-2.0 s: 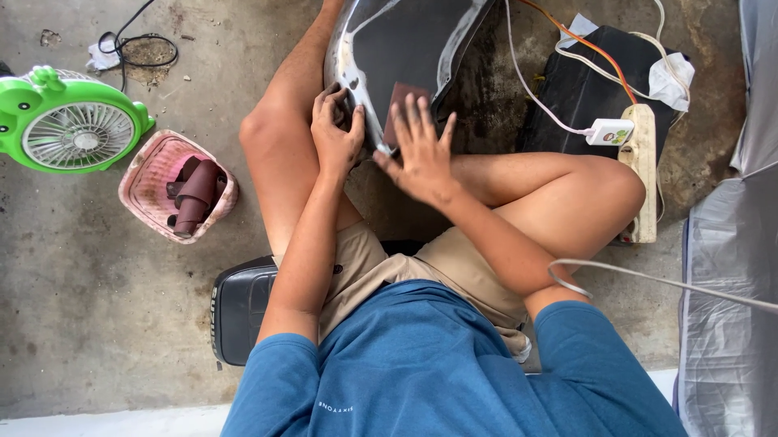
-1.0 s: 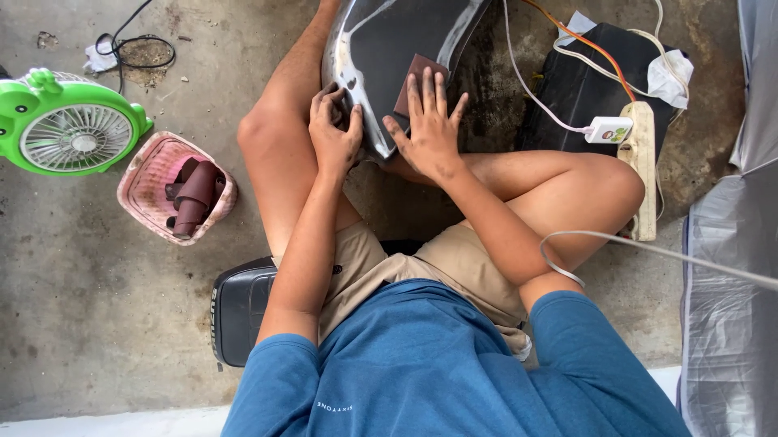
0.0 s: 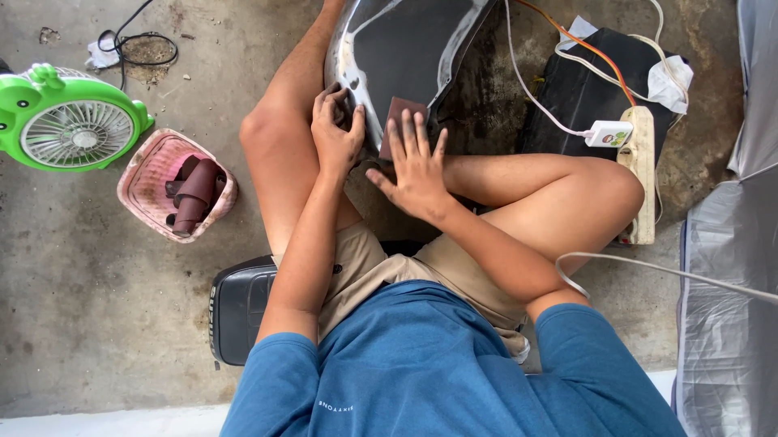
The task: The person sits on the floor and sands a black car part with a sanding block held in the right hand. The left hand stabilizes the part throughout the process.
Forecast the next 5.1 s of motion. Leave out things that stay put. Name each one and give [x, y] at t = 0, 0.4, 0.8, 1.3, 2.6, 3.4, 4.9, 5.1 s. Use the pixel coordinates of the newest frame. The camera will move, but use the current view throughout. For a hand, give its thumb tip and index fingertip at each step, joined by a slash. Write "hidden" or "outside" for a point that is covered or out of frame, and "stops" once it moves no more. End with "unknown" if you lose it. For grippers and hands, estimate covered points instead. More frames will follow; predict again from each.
reddish-brown sandpaper block: [404, 127] [403, 128] [411, 112] [410, 123] [407, 119] [401, 132] [423, 86] [405, 129]
right hand: [368, 171]/[391, 120] [369, 164]/[394, 114] [373, 150]/[402, 102] [373, 165]/[397, 115] [374, 158]/[396, 109] [368, 178]/[388, 128] [389, 115]/[416, 73] [369, 172]/[393, 120]

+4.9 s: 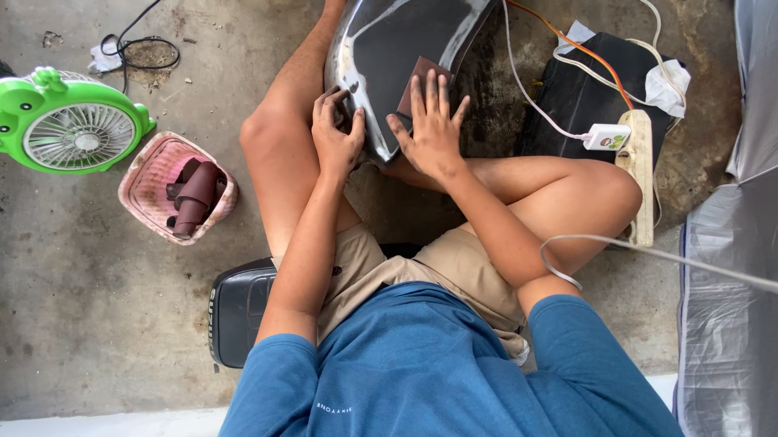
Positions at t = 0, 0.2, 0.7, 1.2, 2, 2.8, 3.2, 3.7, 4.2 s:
reddish-brown sandpaper block: [423, 89] [404, 131] [404, 130] [410, 119] [401, 136] [411, 114] [416, 102] [408, 121] [403, 133]
right hand: [389, 117]/[416, 76] [369, 174]/[393, 122] [367, 171]/[393, 120] [371, 158]/[396, 110] [361, 185]/[391, 127] [368, 154]/[403, 102] [372, 138]/[408, 90] [363, 163]/[398, 111] [362, 180]/[392, 125]

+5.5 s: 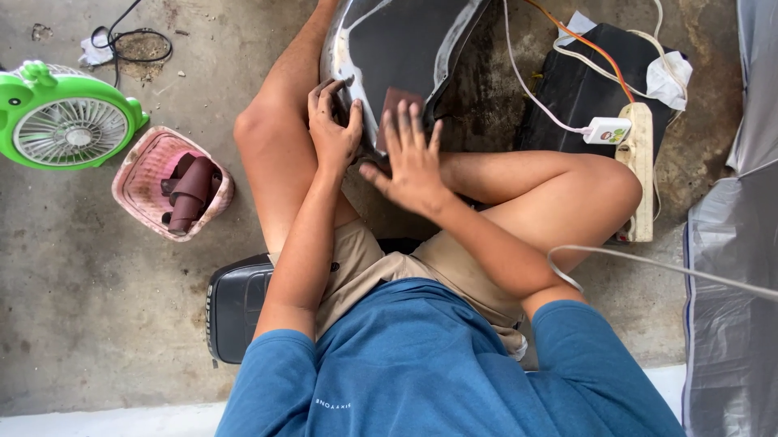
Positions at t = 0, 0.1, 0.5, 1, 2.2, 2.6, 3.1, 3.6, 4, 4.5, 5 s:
reddish-brown sandpaper block: [400, 119] [396, 127] [400, 128] [398, 127] [399, 131] [406, 119] [401, 133] [401, 135] [401, 135] [403, 131] [403, 126]

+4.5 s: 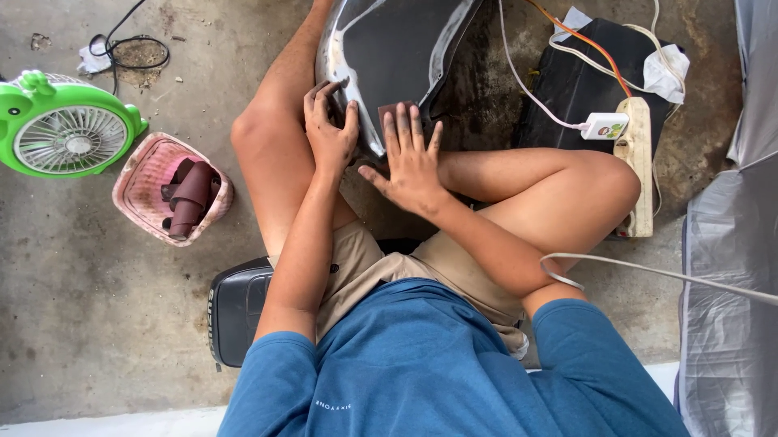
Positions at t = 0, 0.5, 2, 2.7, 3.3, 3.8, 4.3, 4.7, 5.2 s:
reddish-brown sandpaper block: [400, 131] [400, 126] [413, 100] [401, 125] [419, 90] [418, 88] [414, 96] [409, 90] [414, 90]
right hand: [359, 168]/[388, 113] [359, 161]/[388, 108] [367, 129]/[400, 77] [361, 161]/[387, 105] [373, 114]/[404, 64] [371, 113]/[406, 63] [368, 120]/[402, 71] [368, 113]/[393, 66] [369, 116]/[402, 66]

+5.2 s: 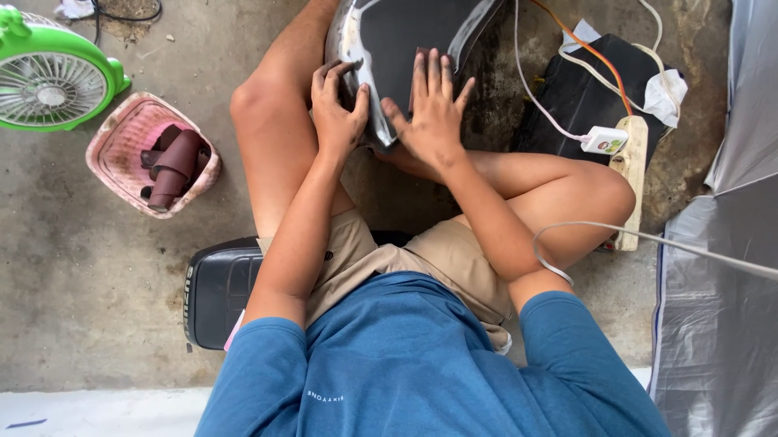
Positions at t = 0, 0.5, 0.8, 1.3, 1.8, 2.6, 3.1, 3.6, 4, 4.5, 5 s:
reddish-brown sandpaper block: [432, 79] [430, 92] [438, 78] [444, 70] [447, 72] [429, 89] [438, 74] [433, 77] [409, 135] [431, 105] [414, 106]
black curved vehicle panel: [406, 39] [402, 52] [402, 53] [402, 52] [401, 57] [396, 62] [398, 54] [402, 50] [402, 50] [398, 57] [400, 63]
right hand: [383, 100]/[421, 52] [376, 116]/[419, 64] [389, 95]/[428, 51] [393, 85]/[436, 44] [395, 90]/[439, 47] [379, 112]/[420, 66] [385, 92]/[428, 49] [386, 95]/[424, 49] [414, 165]/[391, 117] [437, 94]/[435, 72] [406, 108]/[416, 79]

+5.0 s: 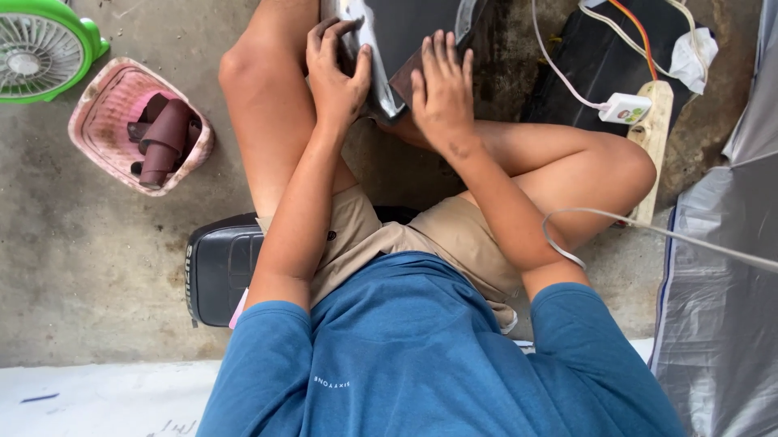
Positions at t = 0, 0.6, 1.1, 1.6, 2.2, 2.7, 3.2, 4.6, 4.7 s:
reddish-brown sandpaper block: [422, 70] [399, 111] [416, 66] [435, 36] [400, 103] [402, 100] [426, 73] [410, 86] [408, 98]
black curved vehicle panel: [407, 19] [404, 17] [407, 2] outside outside outside outside outside outside
right hand: [414, 72]/[425, 38] [366, 154]/[393, 75] [383, 101]/[411, 25] [402, 52]/outside [371, 132]/[387, 74] [374, 133]/[388, 76] [406, 91]/[407, 46] [394, 96]/[389, 60] [388, 105]/[382, 76]

